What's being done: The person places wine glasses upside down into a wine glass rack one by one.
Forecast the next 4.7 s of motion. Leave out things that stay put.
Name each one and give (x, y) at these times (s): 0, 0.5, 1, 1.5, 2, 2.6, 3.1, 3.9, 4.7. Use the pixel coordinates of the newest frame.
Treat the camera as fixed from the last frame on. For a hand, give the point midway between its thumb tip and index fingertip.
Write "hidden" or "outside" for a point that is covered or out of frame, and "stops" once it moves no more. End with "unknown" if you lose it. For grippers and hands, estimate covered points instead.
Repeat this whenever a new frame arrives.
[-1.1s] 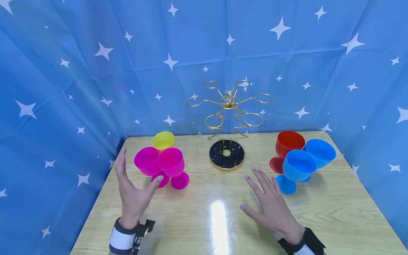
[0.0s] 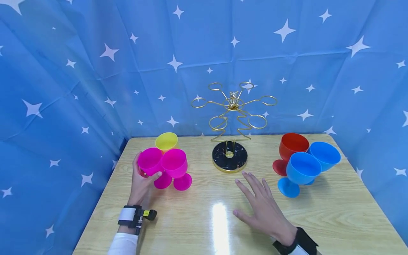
pink plastic wine glass: (153, 166) (140, 169) (149, 174) (191, 183) (219, 182) (236, 181) (239, 183) (235, 177) (230, 176)
left hand: (151, 161) (138, 163) (150, 170) (191, 177) (220, 177) (235, 178) (239, 182) (235, 186) (227, 182)
right hand: (233, 196) (224, 196) (235, 186) (243, 182) (249, 179) (241, 177) (237, 178) (244, 174) (248, 170)

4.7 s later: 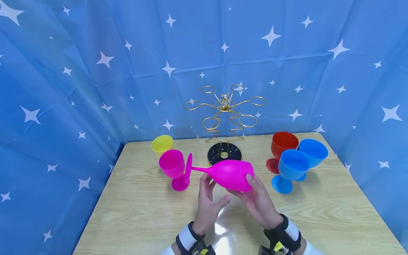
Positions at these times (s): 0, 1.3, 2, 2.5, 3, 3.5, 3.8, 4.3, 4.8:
pink plastic wine glass: (224, 174) (221, 179) (219, 177) (211, 175) (193, 159) (169, 131) (165, 119) (168, 110) (173, 108)
left hand: (221, 179) (228, 179) (226, 180) (217, 178) (199, 163) (175, 138) (171, 124) (172, 113) (178, 112)
right hand: (241, 167) (241, 174) (239, 178) (236, 183) (238, 184) (230, 181) (230, 181) (231, 181) (240, 155)

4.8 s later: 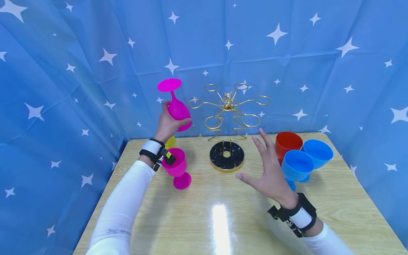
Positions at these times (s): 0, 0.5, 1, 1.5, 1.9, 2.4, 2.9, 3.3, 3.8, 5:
pink plastic wine glass: (176, 106) (186, 103) (192, 101) (196, 102) (200, 101) (208, 99) (213, 99) (216, 101) (220, 103) (213, 105)
left hand: (181, 110) (189, 107) (195, 105) (199, 106) (203, 105) (209, 104) (214, 104) (218, 106) (221, 108) (216, 109)
right hand: (243, 155) (243, 144) stops

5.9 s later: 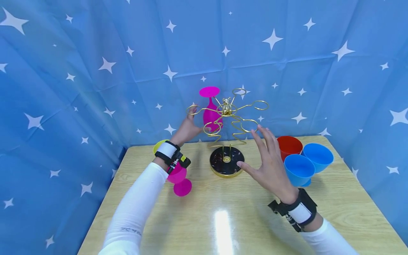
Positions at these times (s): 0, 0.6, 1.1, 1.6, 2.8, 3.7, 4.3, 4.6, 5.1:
blue plastic wine glass: (298, 174) (298, 174) (298, 174) (298, 174) (296, 174) (298, 174) (291, 172) (282, 170) (264, 172)
left hand: (203, 116) (206, 142) (220, 168) (228, 180) (227, 193) (225, 192) (225, 185) (225, 182) (229, 180)
right hand: (244, 148) (244, 158) (246, 173) (266, 179) (301, 171) (298, 169) (290, 166) (281, 165) (263, 167)

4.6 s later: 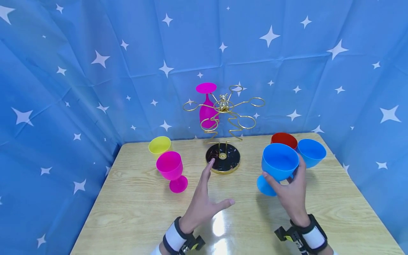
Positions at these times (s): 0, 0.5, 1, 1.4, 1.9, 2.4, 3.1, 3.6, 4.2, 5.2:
blue plastic wine glass: (278, 166) (261, 168) (247, 170) (236, 173) (230, 176) (229, 177) (222, 174) (219, 175) (218, 177) (221, 180)
left hand: (222, 178) (226, 177) (227, 176) (227, 176) (227, 177) (227, 176) (222, 174) (224, 177) (227, 182) (231, 191)
right hand: (277, 161) (260, 163) (246, 166) (235, 169) (229, 172) (228, 173) (234, 172) (235, 173) (233, 176) (228, 179)

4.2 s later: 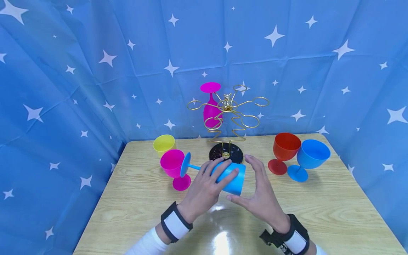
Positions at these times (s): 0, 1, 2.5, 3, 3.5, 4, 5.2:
blue plastic wine glass: (221, 175) (224, 178) (235, 171) (229, 178) (228, 177) (233, 178) (257, 170)
left hand: (229, 180) (233, 190) (221, 178) (231, 179) (232, 179) (236, 180) (225, 175)
right hand: (236, 174) (231, 178) (237, 179) (233, 184) (230, 186) (233, 186) (250, 174)

